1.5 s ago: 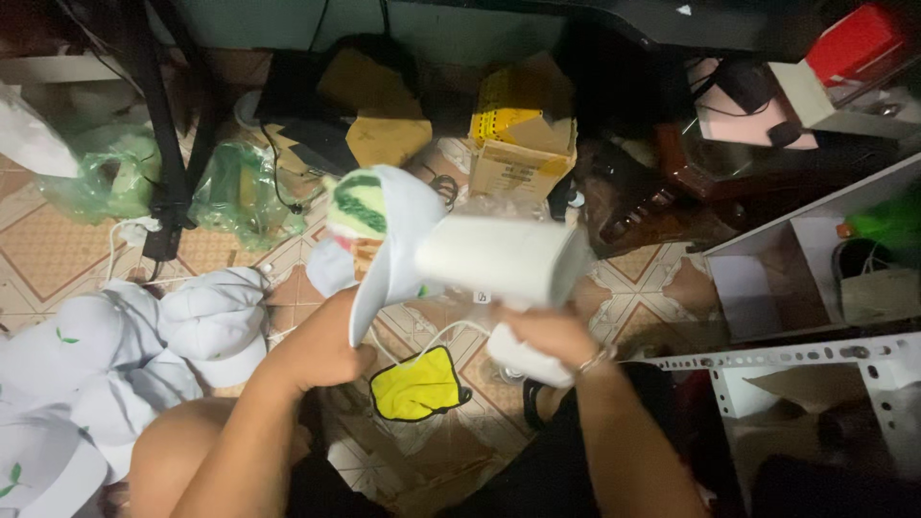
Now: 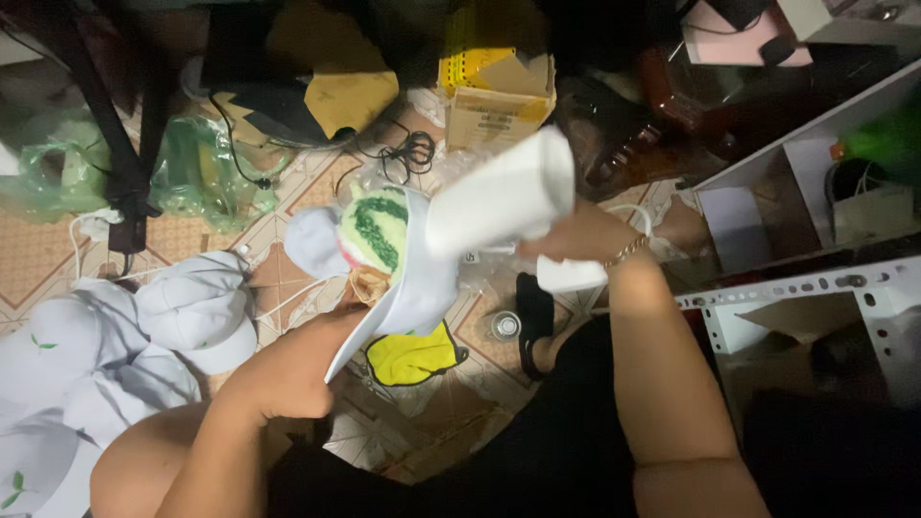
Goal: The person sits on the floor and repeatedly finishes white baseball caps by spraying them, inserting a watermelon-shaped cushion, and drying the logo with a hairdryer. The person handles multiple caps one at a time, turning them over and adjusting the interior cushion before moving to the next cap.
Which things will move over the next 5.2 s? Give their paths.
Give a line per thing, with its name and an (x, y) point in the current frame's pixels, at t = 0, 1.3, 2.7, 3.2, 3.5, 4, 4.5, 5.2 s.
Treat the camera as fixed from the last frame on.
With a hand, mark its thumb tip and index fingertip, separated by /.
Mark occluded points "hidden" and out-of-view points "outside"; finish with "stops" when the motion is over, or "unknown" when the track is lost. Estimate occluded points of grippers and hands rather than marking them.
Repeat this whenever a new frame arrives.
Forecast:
white baseball cap with green sprout logo: (410, 281) (342, 250) (309, 218) (305, 216) (311, 234) (318, 260) (334, 281) (343, 290)
white handheld dryer: (504, 199) (561, 150) (470, 231) (499, 202) (525, 198) (524, 232) (546, 213) (542, 214)
left hand: (342, 379)/(397, 313) (288, 339)/(309, 264) (243, 298)/(284, 218) (221, 303)/(276, 217) (208, 319)/(268, 252) (209, 324)/(272, 240) (216, 333)/(282, 263) (225, 337)/(286, 280)
right hand: (517, 259)/(518, 248) (537, 206)/(540, 176) (455, 260)/(460, 259) (469, 261)/(478, 269) (487, 261)/(495, 265) (502, 281)/(507, 279) (517, 277)/(524, 277) (528, 268)/(534, 256)

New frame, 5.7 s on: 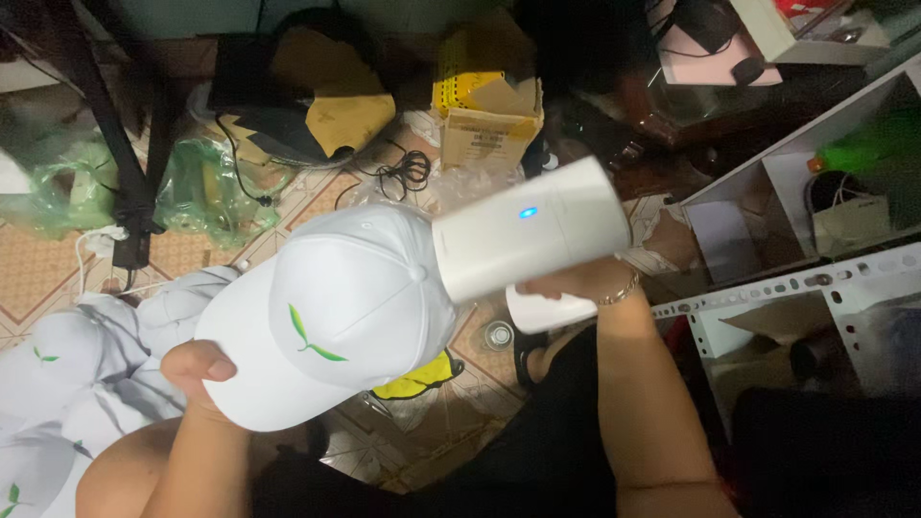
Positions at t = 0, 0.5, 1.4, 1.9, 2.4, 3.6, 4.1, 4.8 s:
white baseball cap with green sprout logo: (334, 312) (312, 301) (323, 281) (328, 234) (420, 181) (434, 181) (433, 178) (429, 198)
white handheld dryer: (532, 237) (521, 245) (529, 230) (516, 229) (566, 206) (545, 219) (561, 198) (555, 210)
left hand: (212, 366)/(274, 307) (194, 368)/(254, 295) (202, 354)/(269, 276) (243, 309)/(293, 236) (357, 241)/(393, 179) (414, 242)/(434, 192) (408, 243)/(425, 187) (412, 253)/(431, 206)
right hand: (517, 282)/(526, 268) (512, 289)/(515, 270) (504, 276)/(508, 262) (497, 264)/(502, 265) (529, 252)/(523, 236) (527, 255)/(519, 237) (526, 252)/(519, 231) (524, 258)/(520, 244)

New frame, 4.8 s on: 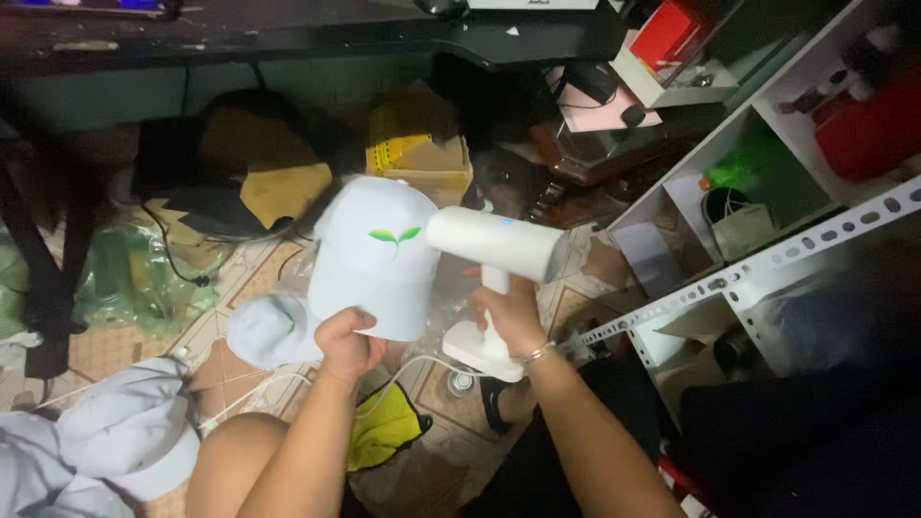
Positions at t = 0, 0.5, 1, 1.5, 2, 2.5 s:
white baseball cap with green sprout logo: (376, 256) (377, 259) (380, 270) (402, 259) (392, 254) (400, 253)
white handheld dryer: (497, 252) (512, 254) (523, 255) (498, 251) (471, 276) (495, 246)
left hand: (364, 312)/(379, 263) (353, 325)/(370, 272) (356, 336)/(377, 302) (405, 340)/(409, 294) (409, 340)/(410, 297) (413, 340)/(413, 294)
right hand: (474, 301)/(469, 288) (492, 295)/(486, 279) (507, 302)/(502, 281) (482, 304)/(477, 284) (472, 313)/(467, 292) (471, 298)/(467, 282)

